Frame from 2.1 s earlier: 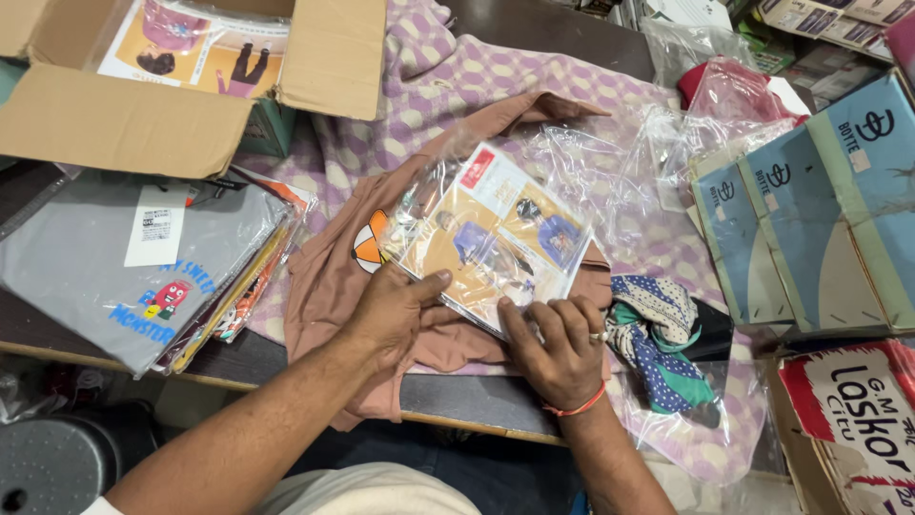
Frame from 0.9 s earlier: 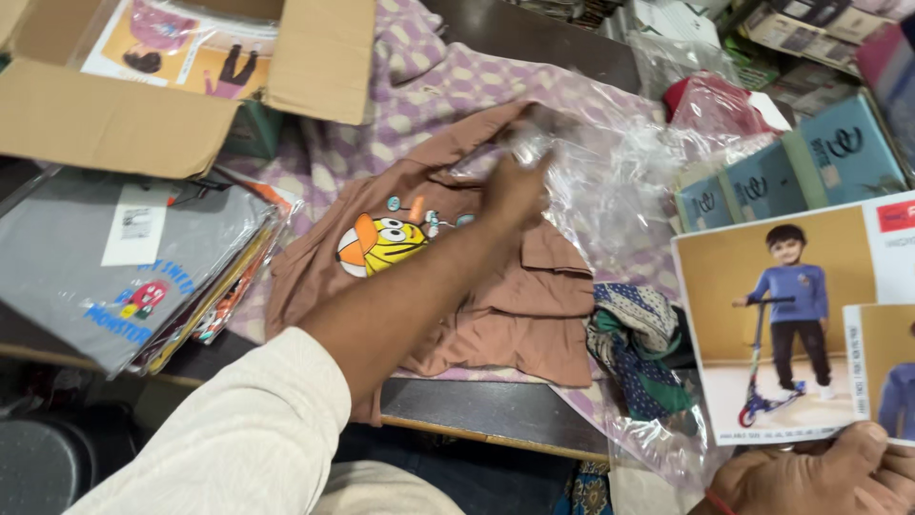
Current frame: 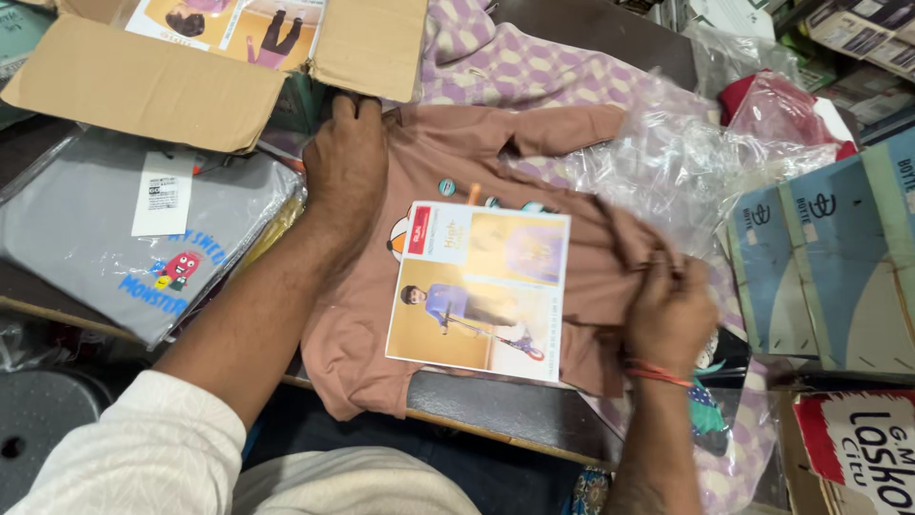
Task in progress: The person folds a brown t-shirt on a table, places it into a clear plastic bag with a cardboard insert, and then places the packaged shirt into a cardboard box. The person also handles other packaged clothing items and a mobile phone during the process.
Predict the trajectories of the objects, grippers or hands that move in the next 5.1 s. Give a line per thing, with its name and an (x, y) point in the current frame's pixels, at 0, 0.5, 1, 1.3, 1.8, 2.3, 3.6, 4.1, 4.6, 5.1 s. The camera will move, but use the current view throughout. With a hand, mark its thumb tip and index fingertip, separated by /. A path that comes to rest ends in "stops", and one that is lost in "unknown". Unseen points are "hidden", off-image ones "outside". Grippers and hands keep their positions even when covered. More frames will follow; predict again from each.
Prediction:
brown long-sleeved t-shirt: (479, 200) (481, 230) (478, 246) (482, 231) (482, 241) (486, 249) (498, 237) (509, 233) (500, 266) (505, 270)
cardboard insert showing a boy in blue: (479, 290) (479, 290) (479, 290) (454, 308) (465, 309) (464, 318) (403, 251) (393, 220) (418, 218) (418, 218)
left hand: (379, 130)/(368, 120) (415, 372)/(402, 324) (401, 402)/(392, 391) (472, 216)/(459, 164) (464, 228)/(449, 162) (394, 286)/(368, 225) (320, 414)/(334, 391) (385, 315)/(388, 290) (406, 239)/(390, 232) (403, 234)/(389, 225)
right hand: (656, 256)/(667, 268) (593, 328)/(667, 276) (600, 324)/(617, 296) (483, 260)/(519, 212) (534, 219)/(572, 190) (515, 306)/(563, 269) (454, 245)/(468, 234) (451, 239)/(474, 229) (480, 372)/(509, 338) (644, 356)/(665, 316)

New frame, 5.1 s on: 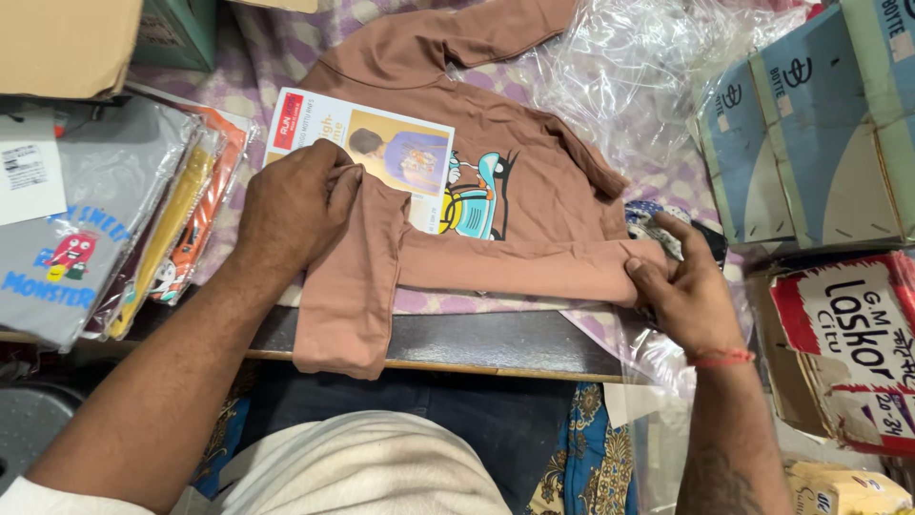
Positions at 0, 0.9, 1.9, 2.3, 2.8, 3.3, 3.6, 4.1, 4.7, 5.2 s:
brown long-sleeved t-shirt: (479, 200) (475, 199) (466, 182) (460, 202) (458, 203) (453, 219) (465, 215) (481, 211) (466, 209) (461, 207)
left hand: (357, 177)/(339, 169) (374, 262)/(369, 211) (365, 215)/(358, 190) (457, 89)/(427, 16) (464, 39)/(443, 36) (452, 142)/(406, 107) (429, 142)/(415, 129) (390, 209)/(385, 152) (368, 226)/(394, 201) (353, 212)/(359, 171)
right hand: (632, 268)/(650, 224) (550, 230)/(532, 187) (590, 207)/(598, 181) (499, 158)/(508, 116) (470, 184)/(467, 156) (486, 190)/(493, 177) (604, 185)/(610, 158) (647, 214)/(645, 193) (457, 118)/(497, 98) (562, 170)/(609, 74)

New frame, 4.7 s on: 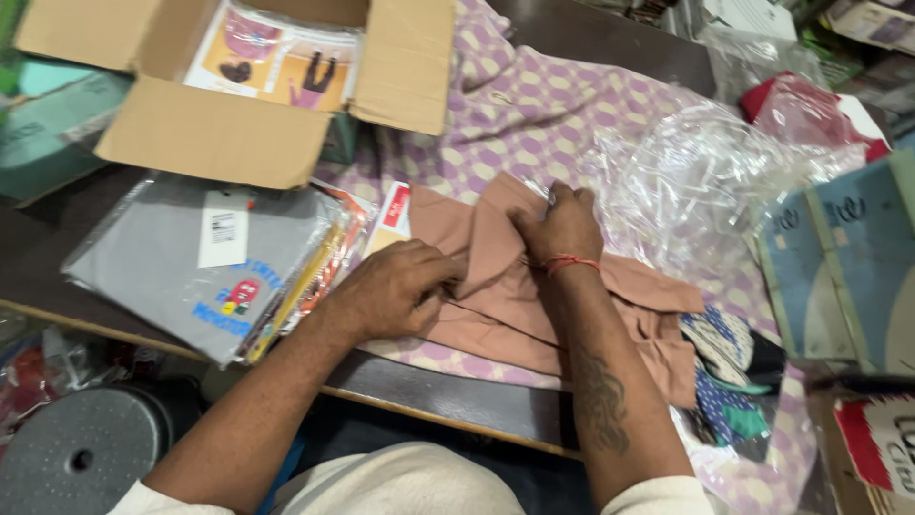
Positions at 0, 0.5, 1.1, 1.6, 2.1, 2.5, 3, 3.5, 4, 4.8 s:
brown long-sleeved t-shirt: (515, 286) (509, 285) (515, 287) (527, 295) (527, 294) (526, 295) (527, 301) (514, 293) (461, 273) (554, 305)
blue, white and teal polka-dot cloth: (725, 375) (725, 375) (725, 375) (725, 375) (773, 344) (786, 378) stops
left hand: (431, 296)/(456, 278) (418, 281)/(428, 246) (439, 223)/(425, 220) (501, 279)/(496, 220) (512, 323)/(514, 250) (514, 286)/(510, 235) (471, 336)/(480, 238) (508, 309)/(490, 230) (427, 233)/(430, 217) (502, 258)/(499, 237)
right hand: (516, 208)/(553, 194) (610, 272)/(655, 200) (636, 325)/(651, 303) (664, 322)/(682, 319) (752, 356)/(787, 336) (660, 310)/(691, 335) (680, 302)/(708, 318) (648, 263)/(681, 264) (544, 280)/(548, 264) (609, 323)/(620, 298)

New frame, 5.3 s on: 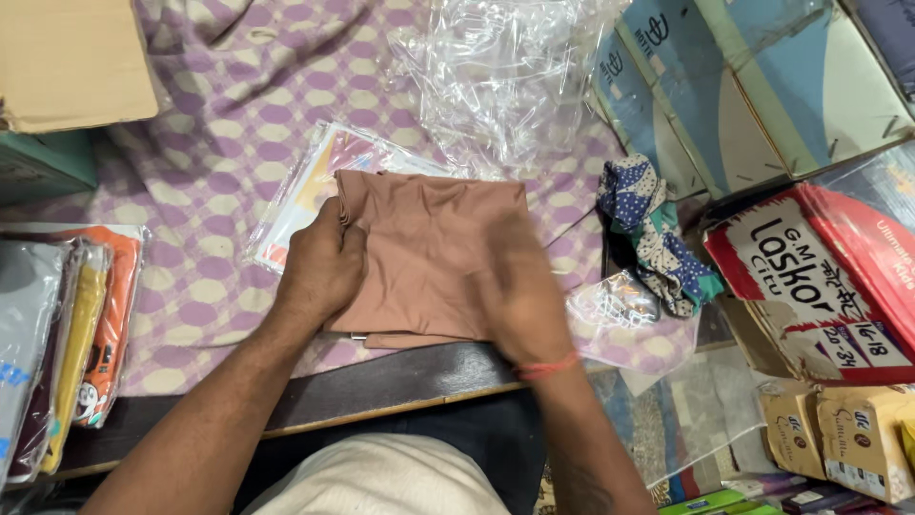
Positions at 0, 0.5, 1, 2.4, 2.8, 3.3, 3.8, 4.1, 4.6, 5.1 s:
brown long-sleeved t-shirt: (429, 257) (430, 251) (438, 253) (440, 252) (407, 230) (380, 241) (385, 242) (375, 240) (376, 232) (380, 243)
blue, white and teal polka-dot cloth: (650, 232) (650, 232) (614, 191) (524, 44) stops
black mobile phone: (618, 255) (618, 240) (580, 222) (591, 219) stops
left hand: (365, 220)/(354, 205) (358, 220)/(347, 208) (399, 225)/(366, 164) (426, 201)/(407, 156) (358, 193)/(320, 183) (328, 293)/(299, 262) (325, 277)/(305, 269) (298, 287)/(311, 260) (348, 320)/(336, 299) (320, 292)/(310, 283)
right hand: (467, 264)/(505, 211) (595, 254)/(661, 249) (554, 239)/(607, 214) (510, 259)/(558, 234) (495, 203)/(523, 155) (429, 288)/(473, 271) (427, 282)/(456, 290) (446, 295)/(439, 267) (388, 316)/(413, 298) (435, 287)/(440, 276)

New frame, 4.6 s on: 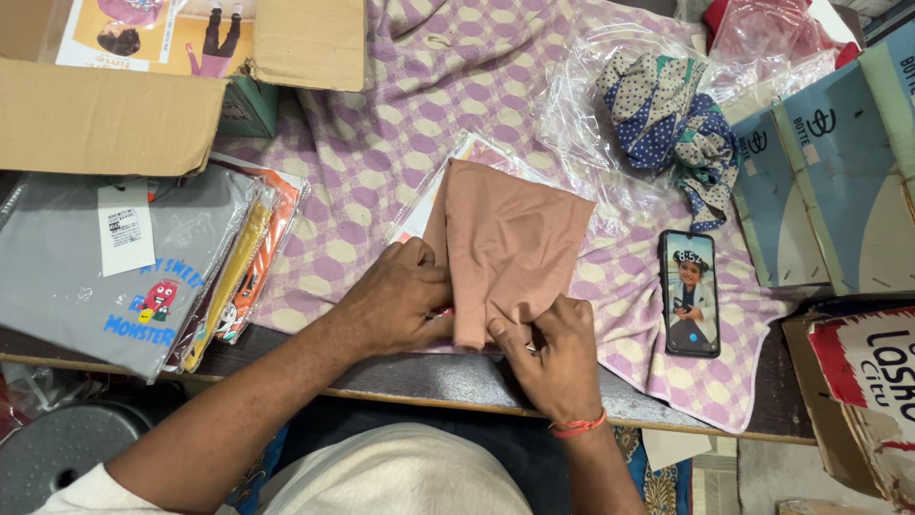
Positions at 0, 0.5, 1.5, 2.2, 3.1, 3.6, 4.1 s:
brown long-sleeved t-shirt: (508, 250) (508, 261) (500, 260) (499, 270) (494, 258) (492, 267) (502, 277)
cardboard insert showing a boy in blue: hidden hidden (476, 335) (506, 355) (483, 343) (500, 358) (499, 371)
left hand: (463, 320)/(451, 299) (452, 288)/(437, 279) (414, 319)/(414, 264) (448, 296)/(410, 246) (423, 317)/(439, 304) (428, 300)/(385, 276) (427, 311)/(415, 278)
right hand: (499, 327)/(519, 318) (544, 314)/(546, 306) (554, 355)/(569, 332) (546, 342)/(579, 320) (527, 348)/(527, 316) (554, 335)/(574, 332) (530, 343)/(542, 334)

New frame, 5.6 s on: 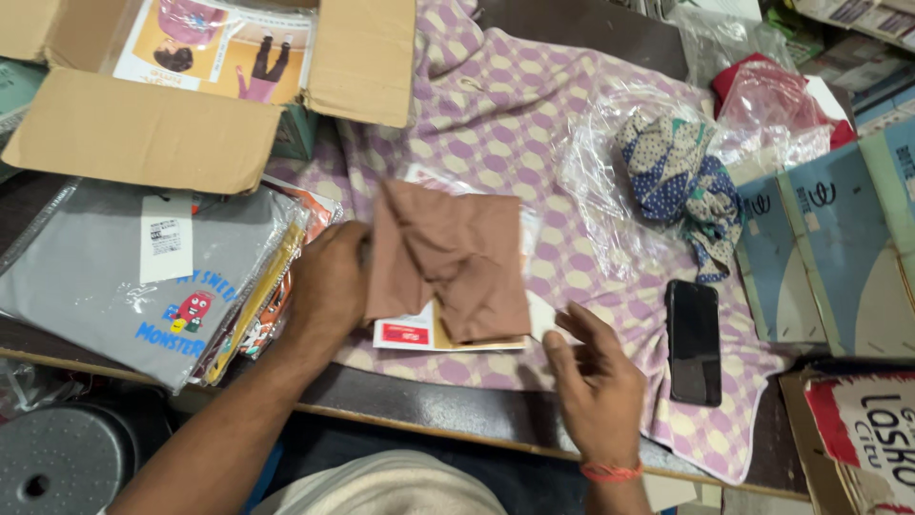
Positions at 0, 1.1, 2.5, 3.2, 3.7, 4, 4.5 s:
brown long-sleeved t-shirt: (448, 262) (440, 261) (428, 269) (470, 314) (534, 305) (615, 315) (652, 274)
cardboard insert showing a boy in blue: (422, 332) (426, 334) (425, 352) (455, 403) (465, 358) (560, 394) (569, 343)
plastic packet with card showing a child in purple: (450, 183) (450, 183) (450, 183) (450, 183) (450, 183) (452, 262) (483, 306)
left hand: (366, 247)/(368, 224) (359, 274)/(359, 247) (368, 319)/(327, 292) (397, 351)/(391, 329) (527, 430)/(520, 380) (462, 239)/(469, 175) (458, 253)/(443, 221)
right hand: (552, 339)/(571, 310) (805, 399)/(814, 406) (487, 306)/(521, 298) (505, 375)/(510, 364) (539, 387)/(523, 379) (614, 384)/(617, 379) (639, 340)/(632, 343)

